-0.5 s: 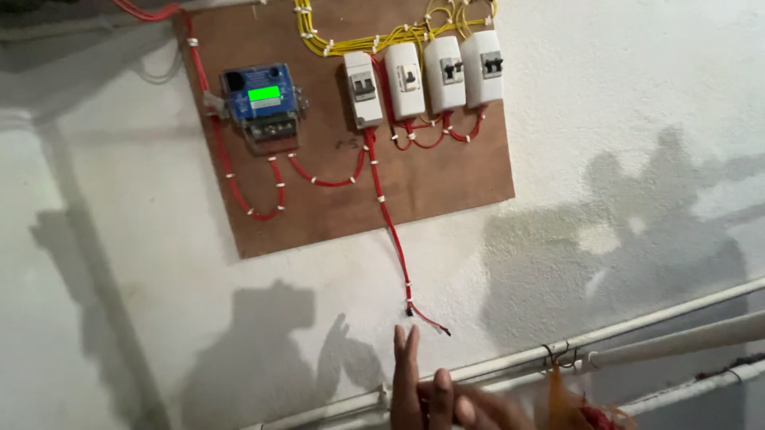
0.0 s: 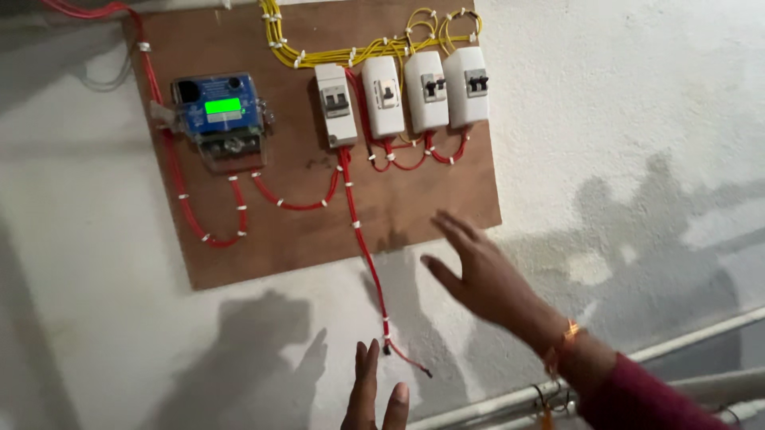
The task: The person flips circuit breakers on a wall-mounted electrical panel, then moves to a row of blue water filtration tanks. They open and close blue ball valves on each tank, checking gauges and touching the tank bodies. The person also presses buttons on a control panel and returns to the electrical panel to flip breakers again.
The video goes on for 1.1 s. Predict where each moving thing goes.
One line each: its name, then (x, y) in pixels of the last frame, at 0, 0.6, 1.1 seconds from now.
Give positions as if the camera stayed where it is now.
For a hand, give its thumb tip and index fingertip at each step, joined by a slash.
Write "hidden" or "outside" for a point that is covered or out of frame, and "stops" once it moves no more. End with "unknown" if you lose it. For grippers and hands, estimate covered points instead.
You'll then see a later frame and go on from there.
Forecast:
left hand: (404, 377)/(372, 337) (406, 332)/(373, 297) (389, 341)/(355, 309)
right hand: (427, 262)/(436, 220) (451, 135)/(469, 64) (452, 124)/(462, 59)

